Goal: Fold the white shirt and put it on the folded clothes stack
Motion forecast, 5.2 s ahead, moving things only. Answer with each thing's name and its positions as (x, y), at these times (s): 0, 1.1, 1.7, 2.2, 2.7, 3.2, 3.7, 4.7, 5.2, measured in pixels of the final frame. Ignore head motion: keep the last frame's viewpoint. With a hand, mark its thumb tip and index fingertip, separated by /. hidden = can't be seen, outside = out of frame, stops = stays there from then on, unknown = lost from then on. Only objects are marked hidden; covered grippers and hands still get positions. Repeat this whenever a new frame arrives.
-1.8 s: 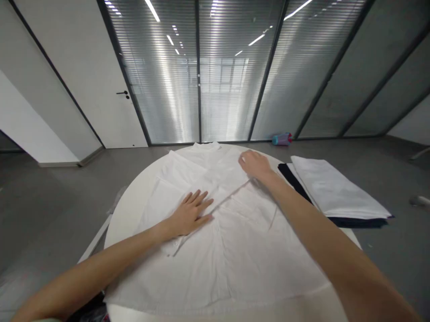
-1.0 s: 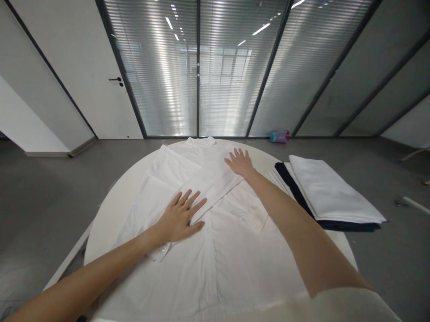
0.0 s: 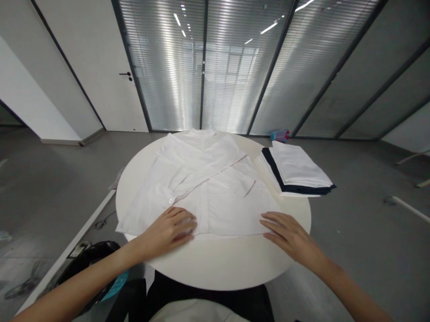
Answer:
left hand: (191, 235)/(197, 226) (126, 221)/(114, 229) (118, 201)/(111, 201) (199, 126)/(195, 129) (201, 126)/(198, 126) (200, 133)/(199, 134) (198, 140)/(198, 140) (227, 161)/(229, 162) (270, 222)/(290, 226)
right hand: (266, 232)/(259, 221) (291, 229)/(291, 232) (288, 226)/(288, 228) (265, 223)/(264, 223) (263, 219)/(263, 220) (224, 136)/(226, 130) (212, 142)/(213, 140) (235, 136)/(233, 136) (242, 137)/(237, 136)

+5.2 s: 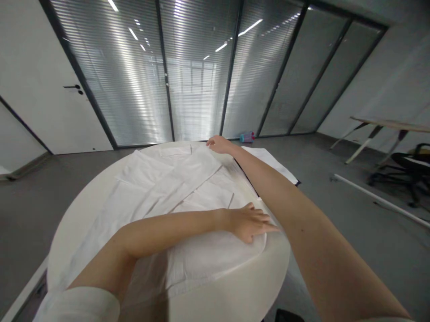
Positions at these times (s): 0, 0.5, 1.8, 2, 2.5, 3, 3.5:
white shirt: (175, 201) (170, 210) (167, 217) (165, 219) (157, 216) (155, 216) (158, 220)
left hand: (253, 234)/(272, 233) (209, 237)/(199, 242) unknown
right hand: (211, 147)/(206, 146) (211, 152)/(213, 152) (178, 155)/(181, 154) (175, 153)/(180, 152) (172, 154)/(178, 149) (119, 196)/(119, 194) outside/(115, 314)

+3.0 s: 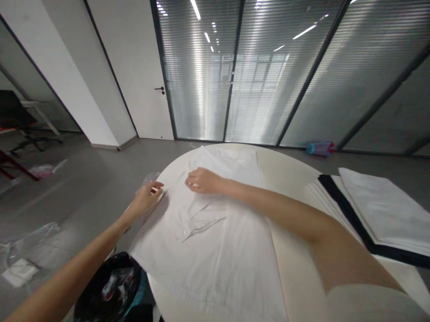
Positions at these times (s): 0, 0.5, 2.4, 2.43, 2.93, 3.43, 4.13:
white shirt: (215, 219) (218, 224) (235, 220) (236, 220) (242, 223) (244, 227) (248, 225)
left hand: (166, 190)/(166, 189) (178, 197)/(176, 192) (231, 157)/(234, 155) (231, 158)/(234, 155) (234, 175)/(238, 177) (239, 177)/(247, 175) (224, 269)/(249, 259)
right hand: (190, 189)/(188, 187) outside/(186, 306) unknown

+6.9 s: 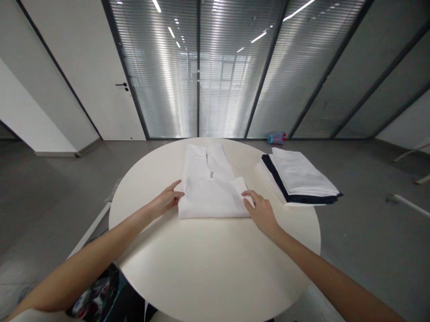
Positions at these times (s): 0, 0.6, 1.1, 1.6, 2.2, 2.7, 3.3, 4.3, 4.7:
white shirt: (212, 184) (212, 184) (211, 183) (207, 188) (197, 186) (197, 191) (206, 211) (205, 197) (203, 192)
left hand: (185, 194)/(182, 181) (206, 204)/(208, 189) (205, 204)/(208, 189) (191, 229)/(198, 219) (167, 217)/(180, 217) (175, 200)/(175, 185) (180, 211)/(199, 212) (171, 197)/(165, 211) (181, 194)/(172, 178)
right hand: (245, 199)/(242, 196) (243, 194)/(241, 193) (222, 197)/(219, 187) (218, 202)/(216, 192) (229, 193)/(227, 189) (227, 186)/(224, 181) (253, 240)/(234, 234) (234, 211)/(233, 219) (229, 198)/(228, 200)

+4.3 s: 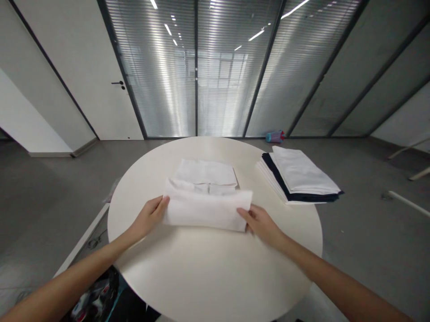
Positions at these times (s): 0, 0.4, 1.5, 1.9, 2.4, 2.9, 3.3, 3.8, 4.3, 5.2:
white shirt: (207, 197) (205, 192) (206, 186) (209, 195) (206, 186) (209, 184) (206, 185) (204, 190) (233, 177) (300, 169)
stack of folded white and navy clothes: (300, 176) (300, 176) (300, 176) (300, 176) (300, 176) (300, 176) (300, 176) (300, 176) (300, 176) (297, 185)
left hand: (172, 198)/(166, 212) (182, 194)/(172, 178) (190, 214)/(198, 210) (186, 194)/(187, 201) (185, 181)/(180, 170) (190, 175)/(191, 166) (204, 178)/(205, 169) (195, 174)/(196, 172) (212, 158)/(210, 159) (281, 160)/(264, 155)
right hand: (237, 211)/(236, 218) (230, 197)/(229, 199) (221, 216)/(217, 215) (233, 217)/(229, 201) (231, 185)/(232, 192) (231, 180)/(235, 171) (206, 179)/(211, 169) (224, 177)/(228, 175) (260, 181)/(256, 173) (353, 164)/(320, 171)

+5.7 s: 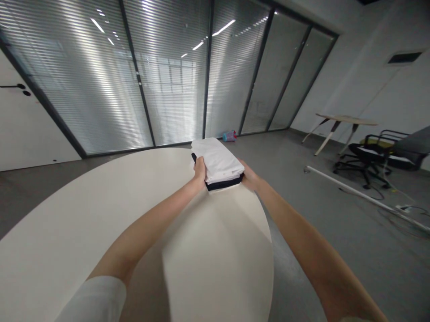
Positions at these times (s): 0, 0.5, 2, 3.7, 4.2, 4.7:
white shirt: (218, 158) (206, 153) stops
stack of folded white and navy clothes: (219, 174) (208, 168) stops
right hand: (230, 159)/(224, 163) (232, 150)/(228, 149) (178, 263)/(166, 233) outside outside outside

